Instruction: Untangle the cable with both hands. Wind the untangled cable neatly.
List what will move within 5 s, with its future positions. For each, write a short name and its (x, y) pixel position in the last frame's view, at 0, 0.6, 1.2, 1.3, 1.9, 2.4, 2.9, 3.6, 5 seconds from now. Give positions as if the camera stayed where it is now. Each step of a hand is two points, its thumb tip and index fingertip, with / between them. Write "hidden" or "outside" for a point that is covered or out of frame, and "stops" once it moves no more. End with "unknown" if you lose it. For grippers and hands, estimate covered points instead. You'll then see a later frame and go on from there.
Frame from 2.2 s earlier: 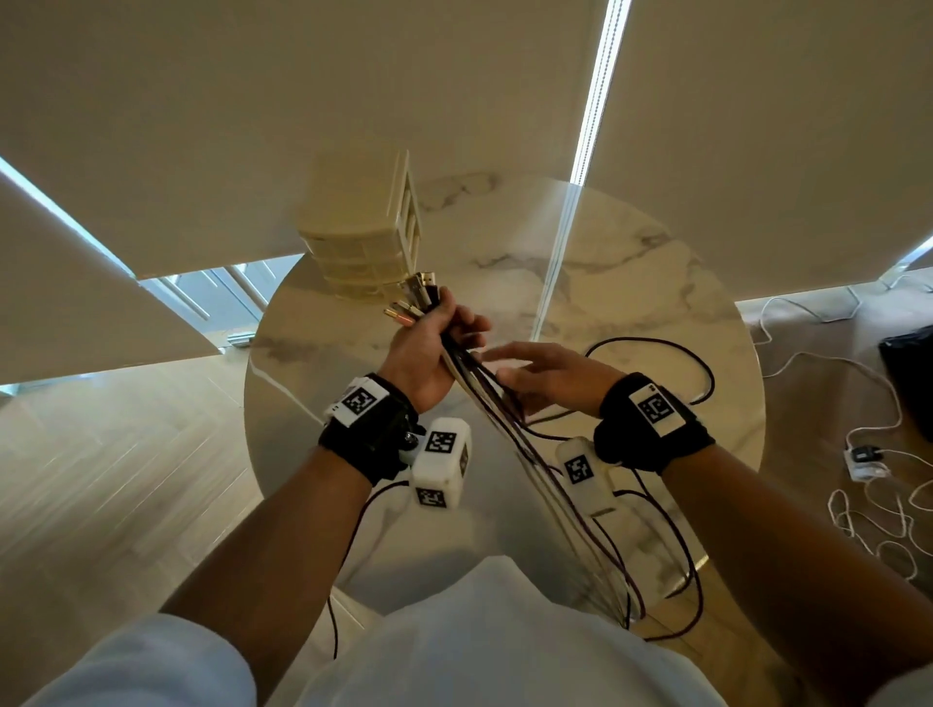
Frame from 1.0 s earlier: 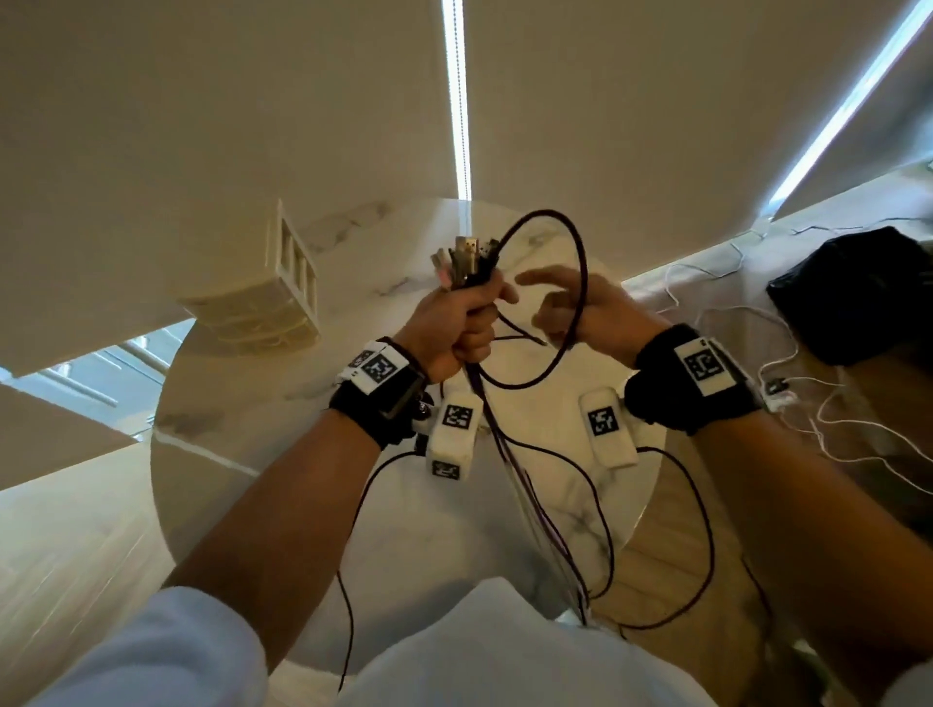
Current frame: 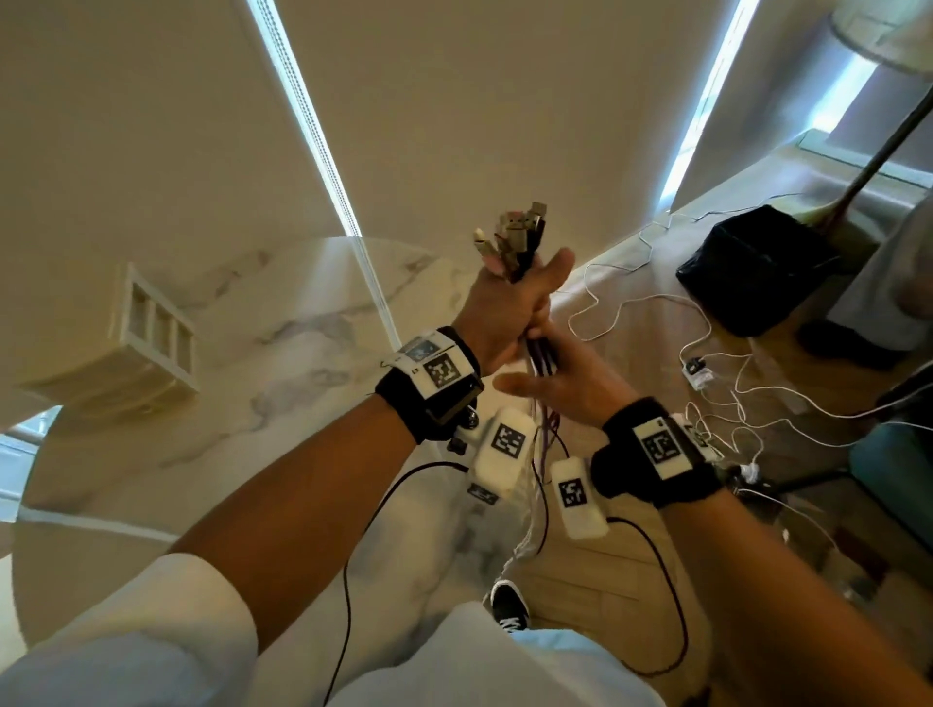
bundle of black and white cables: (539, 350) (633, 328) (625, 356) (621, 367) (581, 392) (541, 389) (480, 411) (252, 512) (198, 357)
left hand: (565, 261)/(532, 282) (676, 202)/(638, 246) (656, 236)/(658, 277) (648, 258)/(640, 295) (597, 308)/(597, 313) (558, 324)/(557, 326) (473, 371)/(478, 338) (223, 409)/(207, 415) (128, 375)/(177, 401)
right hand: (493, 380)/(497, 346) (629, 371)/(626, 385) (647, 415)/(647, 403) (656, 372)/(640, 358) (551, 281)/(538, 280) (566, 282)/(532, 280) (458, 329)/(450, 300) (179, 385)/(178, 380) (170, 354)/(201, 379)

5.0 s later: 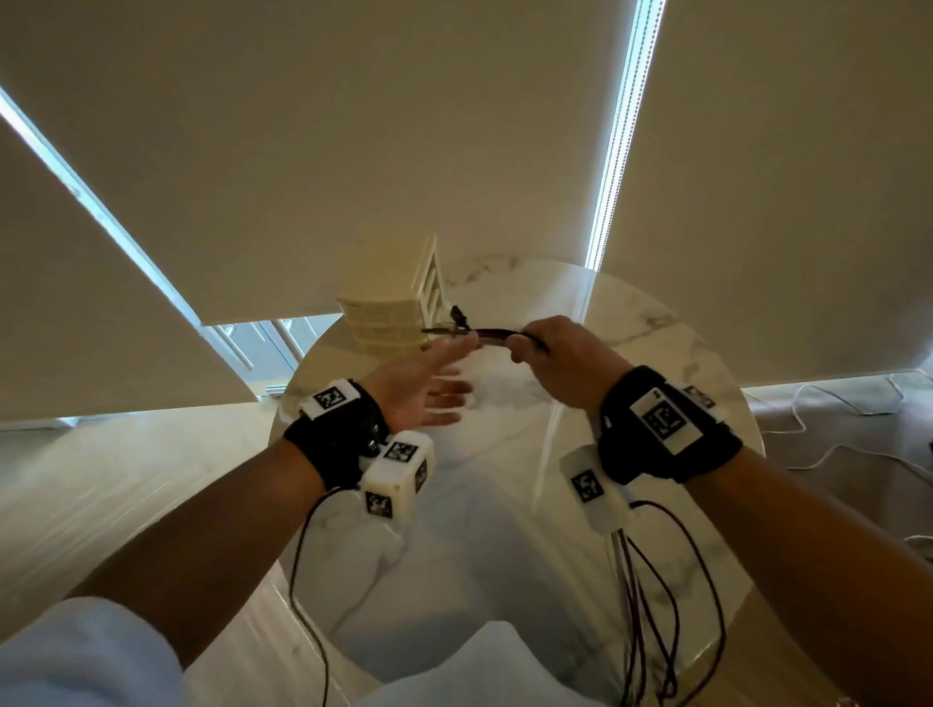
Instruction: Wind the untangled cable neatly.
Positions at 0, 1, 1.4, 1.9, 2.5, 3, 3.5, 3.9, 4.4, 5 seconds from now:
bundle of black and white cables: (525, 343) (493, 445) (486, 448) (486, 447) (489, 455) (481, 428) (461, 419) (447, 444) (441, 411) (460, 401)
left hand: (479, 337)/(470, 366) (453, 355)/(460, 376) (450, 361)/(440, 374) (454, 361)/(462, 368) (448, 340)/(457, 365) (447, 341)/(441, 353) (469, 365)/(495, 343) (393, 388)/(420, 355) (452, 414)/(453, 418) (453, 369)/(450, 407)
right hand: (509, 333)/(516, 362) (455, 408)/(442, 376) (433, 398)/(424, 385) (431, 400)/(432, 379) (432, 424)/(427, 375) (455, 359)/(464, 301) (469, 363)/(473, 368) (447, 478)/(476, 501) (435, 414)/(450, 431) (455, 329)/(457, 366)

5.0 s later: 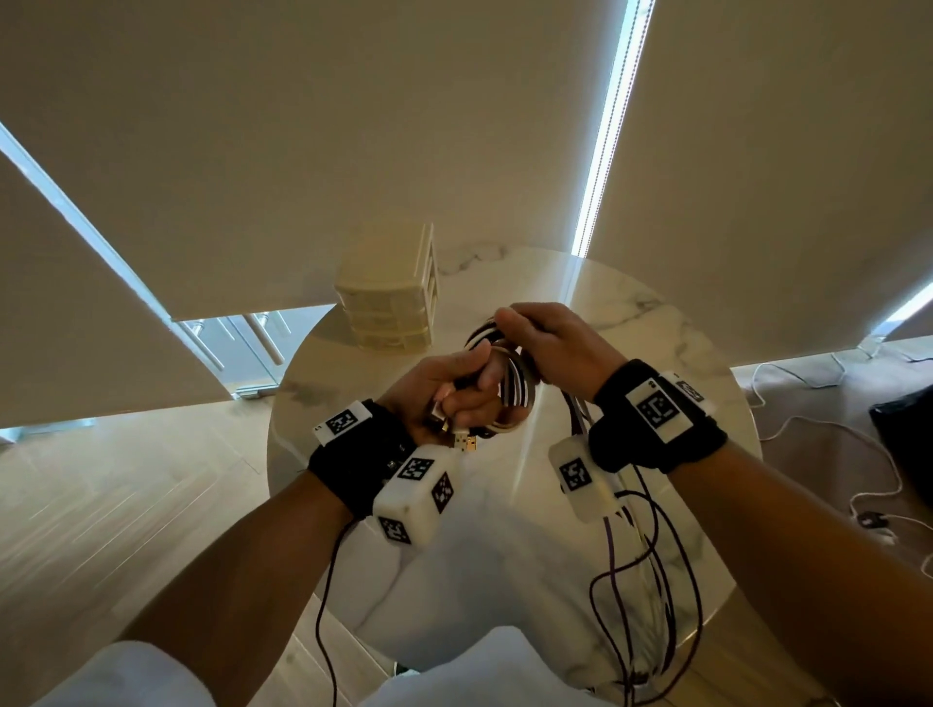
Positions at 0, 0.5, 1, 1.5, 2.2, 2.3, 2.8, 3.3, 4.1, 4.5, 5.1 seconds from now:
bundle of black and white cables: (507, 379) (484, 351) (494, 343) (494, 344) (457, 367) (457, 370) (469, 353) (487, 332) (481, 316) (492, 312) (467, 321)
left hand: (505, 346)/(505, 383) (509, 344)/(517, 341) (506, 308)/(536, 306) (506, 322)/(535, 279) (432, 314)/(438, 288) (450, 327)/(458, 308) (469, 296)/(512, 369) (488, 262)/(528, 332) (480, 276)/(526, 282) (490, 268)/(534, 254) (477, 262)/(481, 245)
right hand: (496, 308)/(495, 345) (483, 281)/(477, 327) (499, 257)/(487, 309) (510, 301)/(498, 299) (474, 394)/(463, 389) (473, 385)/(464, 385) (475, 328)/(483, 322) (490, 278)/(467, 270) (510, 270)/(486, 268) (530, 253)/(494, 285) (472, 374)/(475, 370)

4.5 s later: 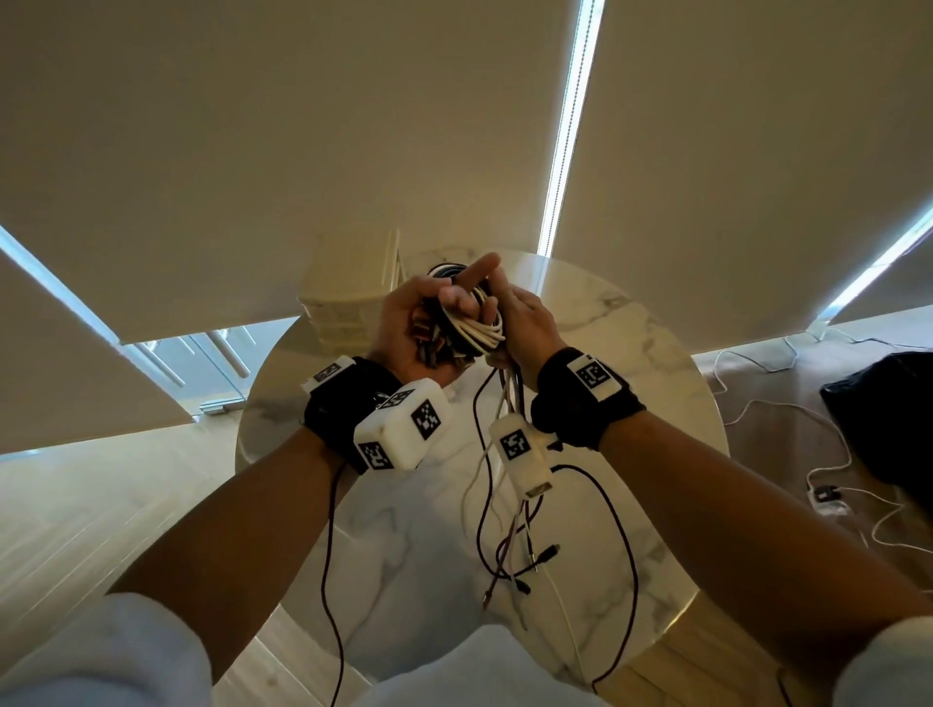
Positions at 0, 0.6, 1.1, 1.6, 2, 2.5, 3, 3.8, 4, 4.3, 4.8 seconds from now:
bundle of black and white cables: (464, 324) (438, 333) (445, 366) (482, 477) (538, 433) (525, 357) (500, 316) (419, 299) (441, 322) (461, 359) (463, 339)
left hand: (459, 281)/(503, 265) (446, 273)/(448, 254) (481, 364)/(444, 366) (517, 480)/(527, 488) (544, 424)/(584, 433) (536, 333)/(574, 326) (506, 286)/(540, 261) (454, 287)/(448, 283) (464, 292)/(470, 327) (489, 319)/(513, 348) (464, 322)/(492, 328)
right hand: (498, 262)/(463, 295) (446, 386)/(449, 381) (453, 399)/(447, 394) (489, 439)/(505, 430) (548, 344)/(519, 390) (516, 272)/(512, 309) (536, 255)/(498, 284) (454, 368)/(450, 382) (463, 304)/(458, 314) (459, 298)/(444, 277) (469, 285)/(457, 296)

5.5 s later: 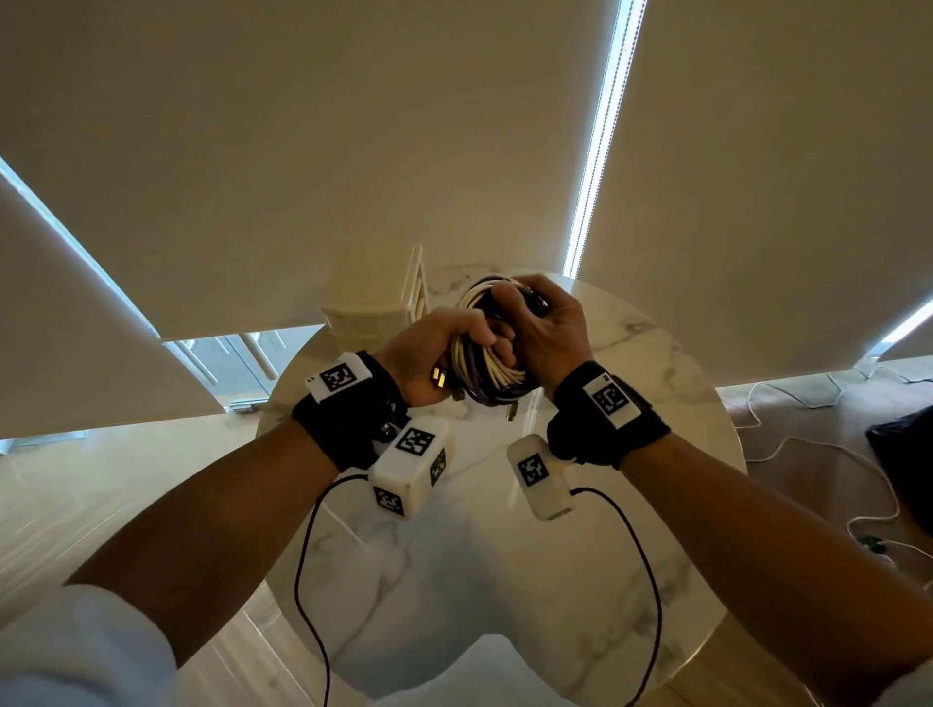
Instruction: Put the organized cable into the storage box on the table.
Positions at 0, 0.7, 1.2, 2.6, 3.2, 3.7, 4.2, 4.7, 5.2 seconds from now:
bundle of black and white cables: (493, 344) (425, 343) (350, 325) (365, 288) (365, 290) (363, 289) (366, 291) (377, 297) (356, 291)
clear plastic drawer: (362, 347) hidden hidden (366, 349) (367, 370) (371, 376) (372, 392) stops
left hand: (494, 346)/(511, 339) (415, 348)/(418, 342) (340, 326)/(345, 312) (357, 297)/(358, 298) (356, 293)/(364, 299) (357, 294)/(360, 298) (356, 297)/(358, 297) (370, 298)/(376, 294) (350, 297)/(340, 293)
right hand: (499, 284)/(495, 290) (434, 310)/(422, 331) (357, 314)/(358, 313) (368, 365)/(368, 367) (381, 399)/(379, 402) (408, 367)/(426, 365) (420, 393)/(431, 385) (438, 287)/(436, 287) (418, 407)/(419, 410)

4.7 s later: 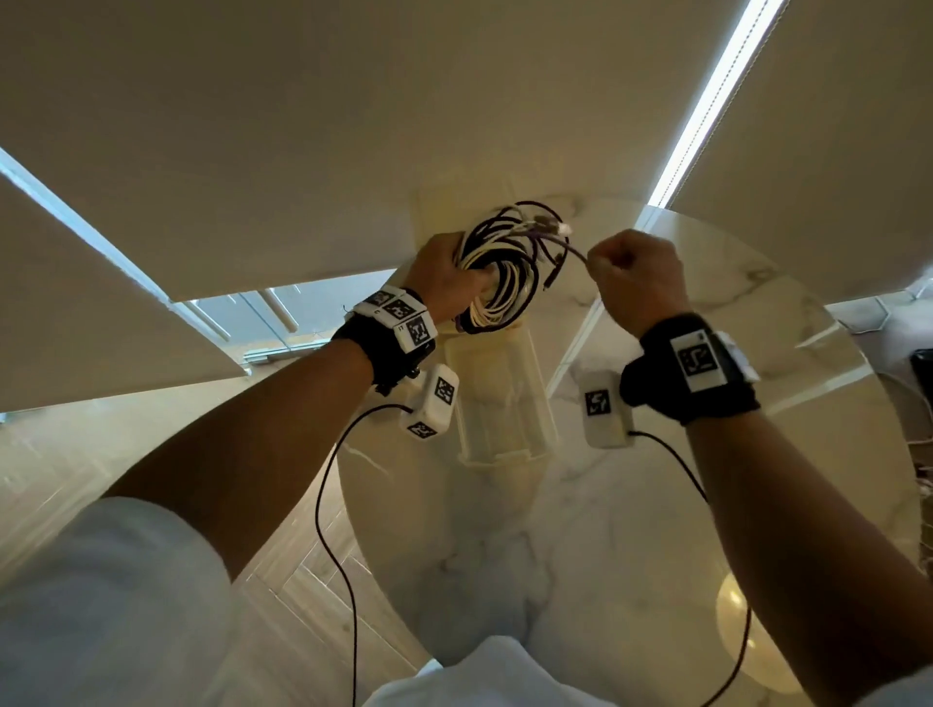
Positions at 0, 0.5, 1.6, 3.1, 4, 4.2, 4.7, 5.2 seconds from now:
bundle of black and white cables: (503, 270) (474, 261) (477, 302) (484, 356) (494, 363) (488, 364) (472, 341) (487, 345)
left hand: (492, 271)/(497, 263) (462, 269)/(455, 267) (472, 287)/(477, 288) (508, 404)/(494, 342) (491, 361)/(491, 349) (509, 269)/(516, 226) (502, 274)/(499, 234) (504, 274)/(500, 232)
right hand: (595, 256)/(588, 254) (535, 396)/(530, 396) (497, 245)/(488, 256) (500, 334)/(511, 340) (482, 394)/(503, 346) (482, 396)/(502, 347) (455, 356)/(481, 319) (496, 408)/(503, 352)

